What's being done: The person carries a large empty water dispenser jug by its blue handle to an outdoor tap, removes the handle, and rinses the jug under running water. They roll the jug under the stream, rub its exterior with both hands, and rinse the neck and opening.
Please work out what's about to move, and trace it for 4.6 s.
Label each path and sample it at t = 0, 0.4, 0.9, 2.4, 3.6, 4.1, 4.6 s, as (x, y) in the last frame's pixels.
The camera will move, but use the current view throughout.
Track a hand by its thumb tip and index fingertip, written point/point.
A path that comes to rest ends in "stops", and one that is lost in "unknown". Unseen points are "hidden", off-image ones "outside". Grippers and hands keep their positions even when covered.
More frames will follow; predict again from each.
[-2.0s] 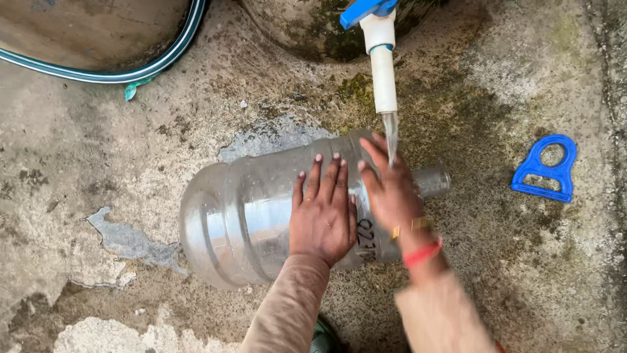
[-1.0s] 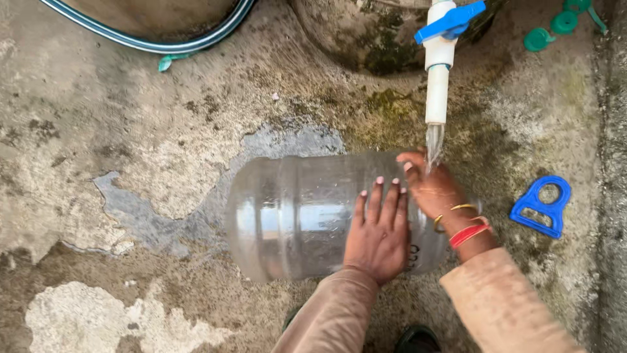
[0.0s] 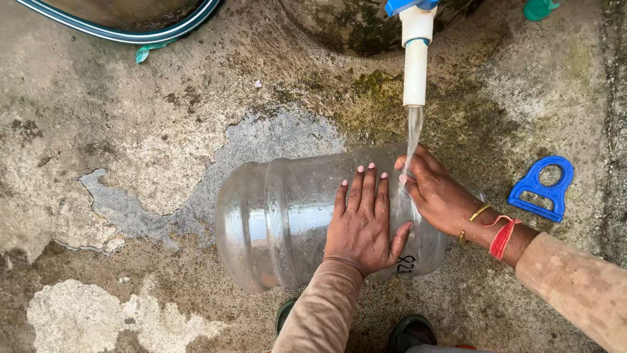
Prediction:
large clear plastic water jug: (336, 218) (337, 222) (335, 224) (338, 224) (383, 181) (383, 182) (389, 182)
left hand: (407, 225)/(380, 174) (409, 234)/(381, 183) (410, 243)/(385, 193) (406, 234)/(382, 188) (441, 200)/(416, 156) (425, 161)/(399, 122) (335, 169)/(289, 150)
right hand: (407, 186)/(403, 167) (402, 190)/(389, 163) (414, 206)/(401, 171) (404, 177)/(403, 156) (448, 109)/(446, 103) (449, 108)/(447, 99) (447, 103)/(448, 98)

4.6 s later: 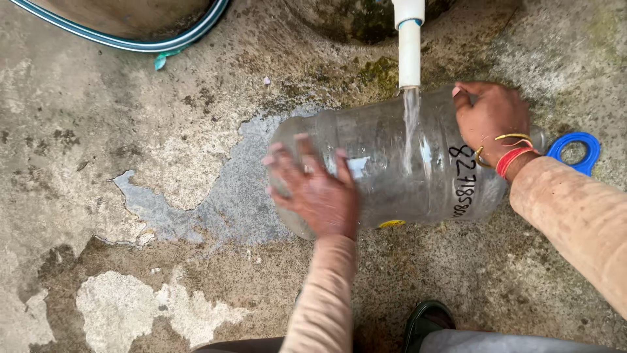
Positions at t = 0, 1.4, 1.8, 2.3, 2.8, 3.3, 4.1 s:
large clear plastic water jug: (397, 165) (474, 160) (475, 169) (473, 165) (473, 170) (491, 174) (498, 179)
left hand: (343, 155)/(298, 139) (438, 155)/(405, 125) (414, 150)/(394, 129) (436, 141)/(401, 118) (394, 165)/(339, 166) (415, 180)/(367, 173) (409, 151)/(384, 128)
right hand: (452, 82)/(454, 77) (444, 133)/(444, 109) (449, 139)/(448, 114) (450, 144)/(448, 121) (441, 135)/(438, 111) (422, 145)/(420, 125) (436, 147)/(425, 127)

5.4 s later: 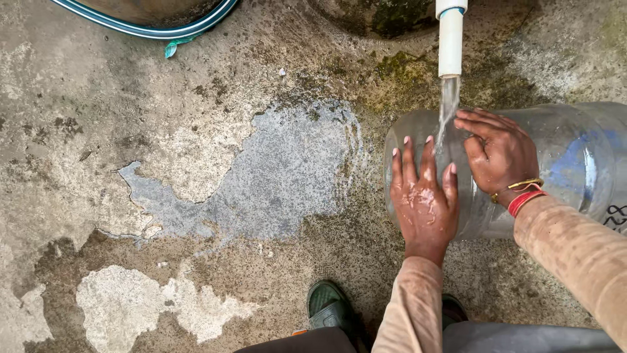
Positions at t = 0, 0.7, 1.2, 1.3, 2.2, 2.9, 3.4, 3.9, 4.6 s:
large clear plastic water jug: (511, 172) (523, 177) (525, 169) (519, 163) (515, 156) (501, 168) (497, 173) (505, 179) (532, 171)
left hand: (451, 167)/(428, 139) (462, 193)/(388, 157) (446, 109)/(408, 93) (446, 119)/(411, 95) (440, 116)/(407, 140) (450, 157)/(418, 133) (422, 139)/(404, 153) (397, 124)/(387, 131) (453, 174)/(392, 143)
right hand: (463, 129)/(450, 114) (445, 122)/(435, 110) (441, 84)/(445, 53) (443, 80)/(439, 60) (460, 103)/(451, 86) (468, 131)/(461, 118) (477, 148)/(470, 132) (475, 160)/(468, 140) (449, 113)/(440, 91)

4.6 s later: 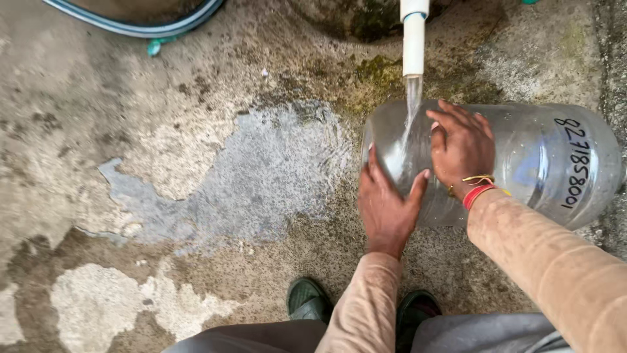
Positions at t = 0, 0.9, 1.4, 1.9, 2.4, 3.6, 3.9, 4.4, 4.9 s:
large clear plastic water jug: (492, 165) (352, 160) (331, 180) (329, 176) (331, 190) (320, 183) (319, 188) (307, 184) (306, 176)
left hand: (423, 170)/(368, 141) (335, 105)/(304, 76) (375, 158)/(363, 129) (367, 151)/(360, 129) (373, 187)/(366, 151) (361, 163)/(358, 132) (369, 168)/(365, 137) (367, 145)/(358, 122) (376, 168)/(364, 132)
right hand: (416, 110)/(409, 90) (389, 119)/(424, 73) (380, 118)/(387, 76) (371, 126)/(365, 95) (353, 122)/(344, 107) (411, 167)/(400, 168) (411, 151)/(394, 135) (433, 170)/(409, 150) (422, 186)/(410, 175)

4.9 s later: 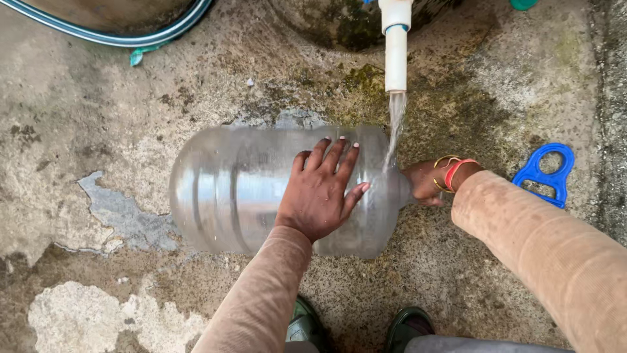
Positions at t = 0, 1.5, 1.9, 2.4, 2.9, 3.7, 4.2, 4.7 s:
large clear plastic water jug: (292, 190) (313, 185) (314, 189) (315, 184) (316, 190) (314, 182) stops
left hand: (364, 184)/(351, 146) (356, 175)/(329, 138) (347, 184)/(331, 148) (344, 170)/(330, 135) (350, 189)/(337, 152) (348, 169)/(332, 132) (350, 169)/(328, 130) (347, 175)/(323, 133)
right hand: (414, 200)/(402, 188) (416, 162)/(406, 149) (365, 144)/(368, 121) (363, 169)/(352, 139) (371, 184)/(356, 160) (366, 157)/(356, 133) (364, 122)/(375, 104) (391, 157)/(422, 154)

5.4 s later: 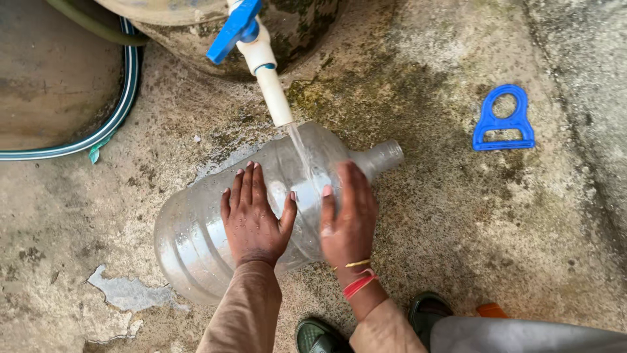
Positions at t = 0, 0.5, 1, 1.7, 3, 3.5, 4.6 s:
large clear plastic water jug: (269, 209) (255, 229) (240, 223) (238, 250) (253, 254) (248, 249) (309, 187)
left hand: (290, 193)/(255, 163) (283, 208)/(256, 174) (279, 171)/(257, 148) (303, 197)/(272, 168) (321, 230)/(284, 199) (307, 208)/(274, 182) (317, 148)/(291, 124)
right hand: (326, 169)/(345, 142) (335, 177)/(347, 167) (279, 162)/(305, 130) (310, 188)/(291, 155) (353, 226)/(341, 215) (342, 185)/(321, 171) (312, 135)/(311, 99)

